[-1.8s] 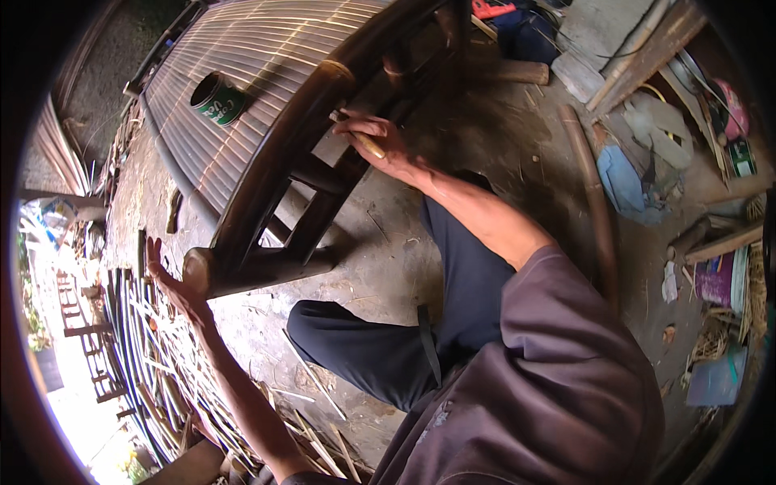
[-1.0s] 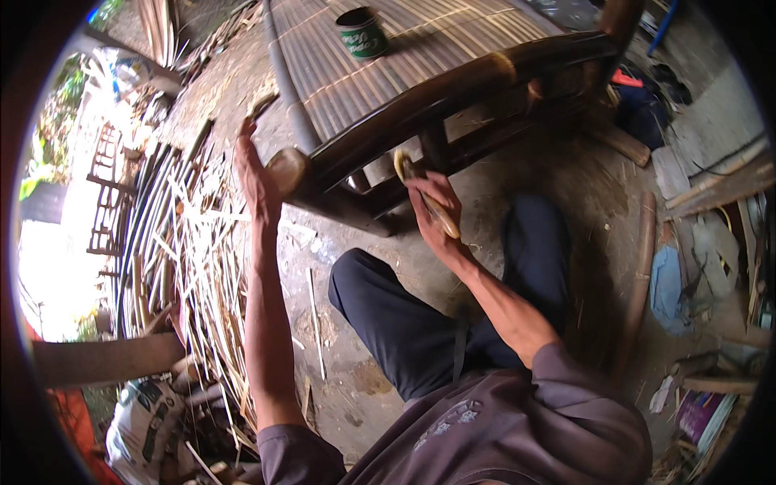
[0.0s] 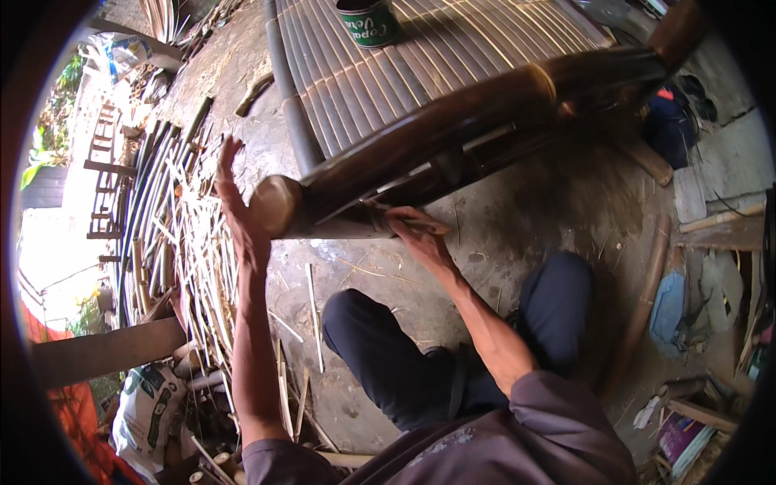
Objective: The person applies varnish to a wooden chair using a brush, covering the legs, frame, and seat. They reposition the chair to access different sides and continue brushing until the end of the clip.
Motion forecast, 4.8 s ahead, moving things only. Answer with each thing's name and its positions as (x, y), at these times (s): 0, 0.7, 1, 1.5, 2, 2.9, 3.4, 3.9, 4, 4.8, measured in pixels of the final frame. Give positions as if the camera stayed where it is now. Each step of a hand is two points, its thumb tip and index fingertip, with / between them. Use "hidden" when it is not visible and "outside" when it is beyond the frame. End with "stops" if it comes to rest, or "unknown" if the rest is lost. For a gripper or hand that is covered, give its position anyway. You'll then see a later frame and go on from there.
wooden-handled paintbrush: (403, 222) (638, 337) (558, 271) (273, 160) (296, 120) outside (392, 39) (391, 41) (386, 36) (324, 29)
left hand: (221, 183)/(229, 138) (295, 394)/(278, 376) outside (136, 281)/(149, 288) (158, 206)/(166, 208) (218, 42)/(225, 41) (238, 39)/(246, 40) (285, 16)/(294, 13) (299, 9)/(310, 4) outside
right hand: (388, 222)/(386, 216) (665, 312)/(646, 305) (577, 253)/(578, 227) (270, 118)/(303, 144) (291, 116)/(307, 118) outside (393, 34)/(408, 38) (392, 33)/(410, 41) (386, 29)/(404, 37) (305, 21)/(328, 42)

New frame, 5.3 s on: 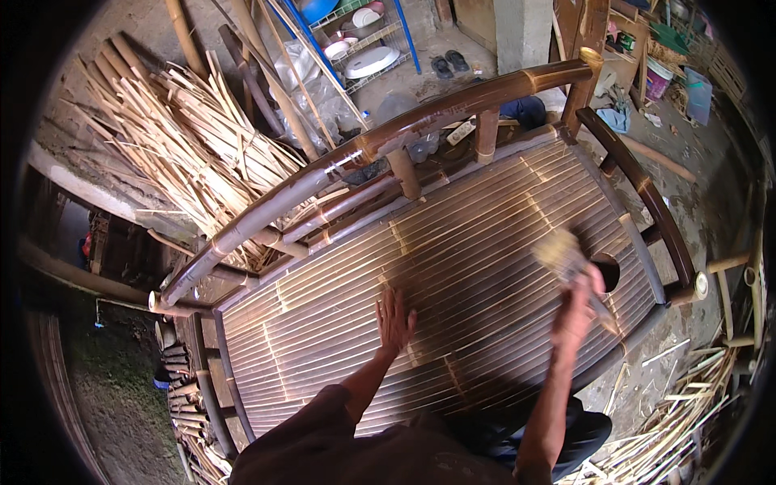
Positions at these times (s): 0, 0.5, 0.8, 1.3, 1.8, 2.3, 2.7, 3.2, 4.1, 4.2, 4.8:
wooden-handled paintbrush: (575, 274) (420, 167) (407, 165) (512, 110) (595, 122) (506, 155) (495, 164) (504, 155) (441, 195) (471, 179) (484, 156)
left hand: (415, 312)/(399, 291) (419, 300)/(396, 280) (420, 294)/(400, 273) (469, 275)/(461, 245) (474, 275)/(465, 246) (471, 280)/(457, 248) (471, 279)/(458, 249) (470, 279)/(459, 251) (474, 285)/(465, 252) (474, 284)/(464, 251) (479, 275)/(469, 246)
right hand: (581, 278)/(587, 265) (430, 165)/(426, 157) (387, 183)/(384, 174) (497, 106)/(495, 100) (591, 95)/(583, 94) (505, 148)/(503, 147) (494, 156)/(494, 153) (517, 145)/(516, 145) (444, 189)/(442, 189) (460, 177)/(459, 175) (484, 162)/(472, 153)

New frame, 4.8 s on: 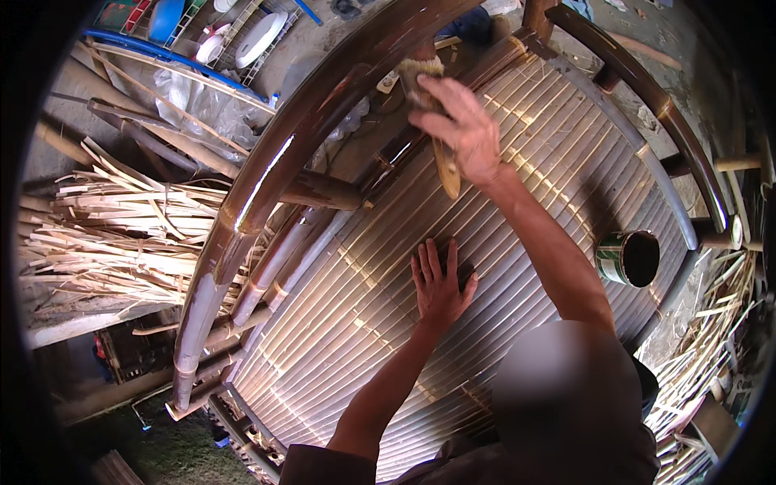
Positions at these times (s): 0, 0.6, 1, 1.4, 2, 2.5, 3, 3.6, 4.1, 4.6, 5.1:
wooden-handled paintbrush: (434, 119) (349, 175) (347, 184) (382, 210) (351, 232) (314, 249) outside outside (291, 205) (237, 298) (191, 287)
left hand: (474, 274)/(450, 241) (473, 276)/(448, 241) (471, 274)/(448, 240) (477, 273)/(453, 238) (480, 270)/(454, 237) (482, 268)/(457, 236) (482, 266)/(458, 234) (480, 275)/(459, 243) (378, 345)/(357, 326) (368, 360)/(341, 338) (364, 357)/(338, 336)
right hand: (437, 129)/(414, 121) (361, 154)/(359, 147) (347, 177)/(344, 171) (363, 203)/(359, 201) (356, 243)/(341, 239) (317, 263)/(306, 260) (468, 7)/outside outside (296, 210)/(270, 218) (242, 304)/(236, 297) (183, 296)/(185, 281)

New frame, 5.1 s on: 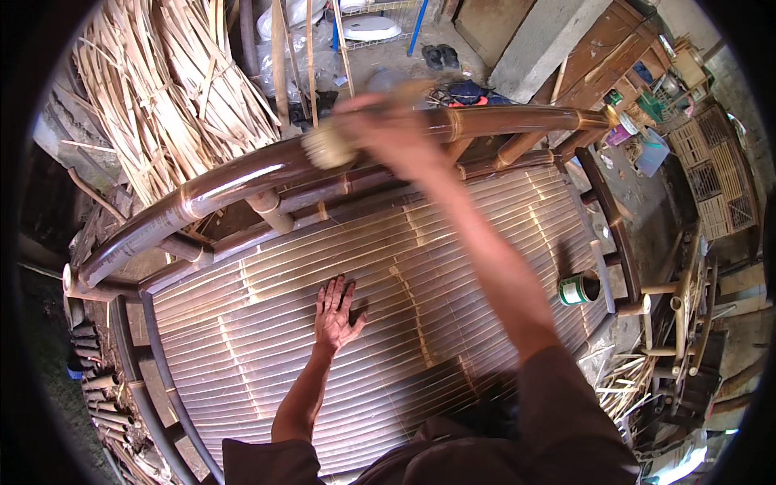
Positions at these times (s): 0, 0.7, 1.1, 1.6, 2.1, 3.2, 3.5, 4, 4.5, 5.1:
wooden-handled paintbrush: (361, 126) (445, 183) (332, 199) (305, 234) (319, 237) (401, 214) (475, 208) (414, 182) (376, 201) (319, 212)
left hand: (367, 315)/(356, 283) (367, 313)/(359, 283) (369, 318)/(359, 291) (366, 312)/(358, 285) (350, 311)/(351, 289) (366, 313)/(357, 284) stops
right hand: (349, 124)/(348, 119) (454, 178)/(448, 170) (342, 190)/(342, 180) (300, 236)/(297, 231) (309, 223)/(312, 222) (412, 215)/(407, 213) (461, 207)/(460, 201) (400, 188)/(397, 181) (357, 223)/(348, 215) (324, 224)/(322, 215)

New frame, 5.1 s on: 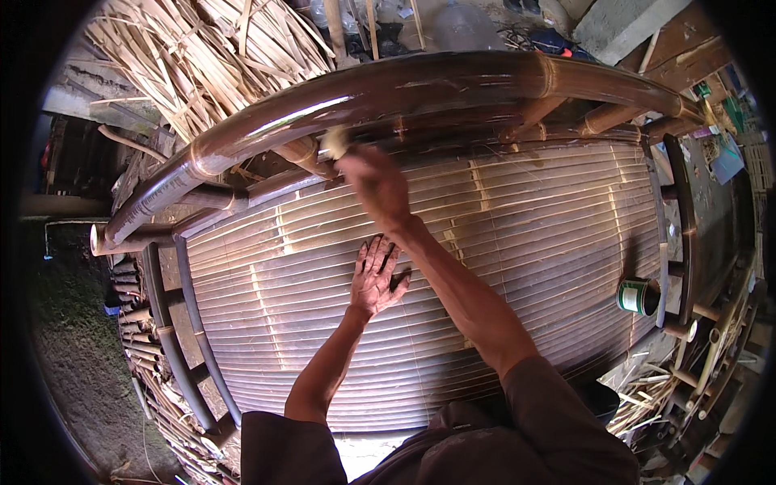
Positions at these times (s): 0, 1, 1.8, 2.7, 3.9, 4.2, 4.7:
wooden-handled paintbrush: (355, 165) (559, 141) (619, 223) (681, 308) (663, 381) (655, 371) (672, 377)
green varnish can: (638, 296) (638, 296) (638, 296) (638, 296) (632, 288) (632, 283) (654, 297)
left hand: (406, 278)/(397, 247) (401, 275)/(394, 243) (387, 267)/(384, 237) (456, 236)/(432, 218) (615, 302)/(619, 256) (617, 295)/(625, 250) (639, 310)/(653, 266)
right hand: (360, 178)/(358, 168) (547, 136)/(547, 131) (614, 223)/(609, 207) (686, 304)/(692, 298) (667, 379)/(665, 375) (659, 369)/(657, 366) (677, 374)/(676, 373)

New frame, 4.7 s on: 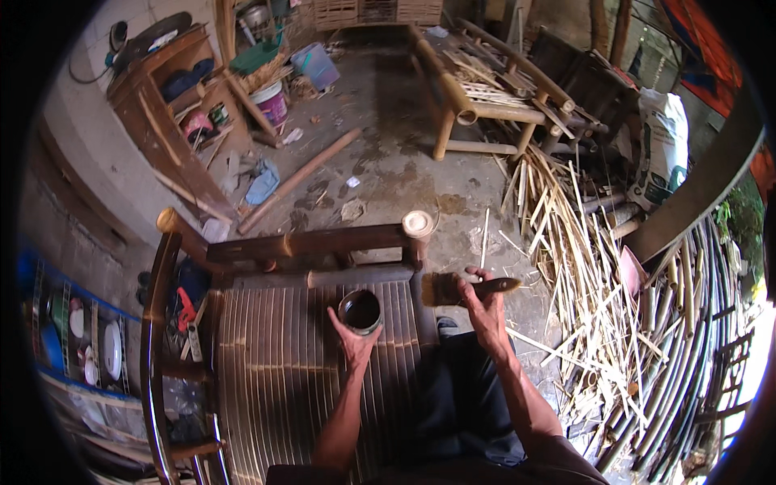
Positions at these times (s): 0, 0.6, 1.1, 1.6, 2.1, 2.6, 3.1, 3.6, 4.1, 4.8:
wooden-handled paintbrush: (467, 289) (372, 293) (382, 294) (370, 300) (338, 283) (241, 348) (221, 303) (300, 258) (259, 280) (272, 294)
left hand: (378, 328)/(327, 310) (265, 441)/(245, 452) (270, 461)/(257, 474) (271, 463)/(258, 476) (273, 460)/(259, 472) (278, 463)/(263, 474) (276, 462)/(263, 473) (280, 465)/(266, 476) (277, 463)/(264, 474) (276, 459)/(261, 470)
right hand: (459, 285)/(466, 273) (359, 298)/(357, 286) (379, 299)/(377, 289) (367, 301)/(362, 291) (338, 273)/(337, 268) (238, 347)/(241, 348) (224, 313)/(223, 313) (288, 266)/(300, 259) (261, 294)/(257, 293) (262, 300)/(264, 298)

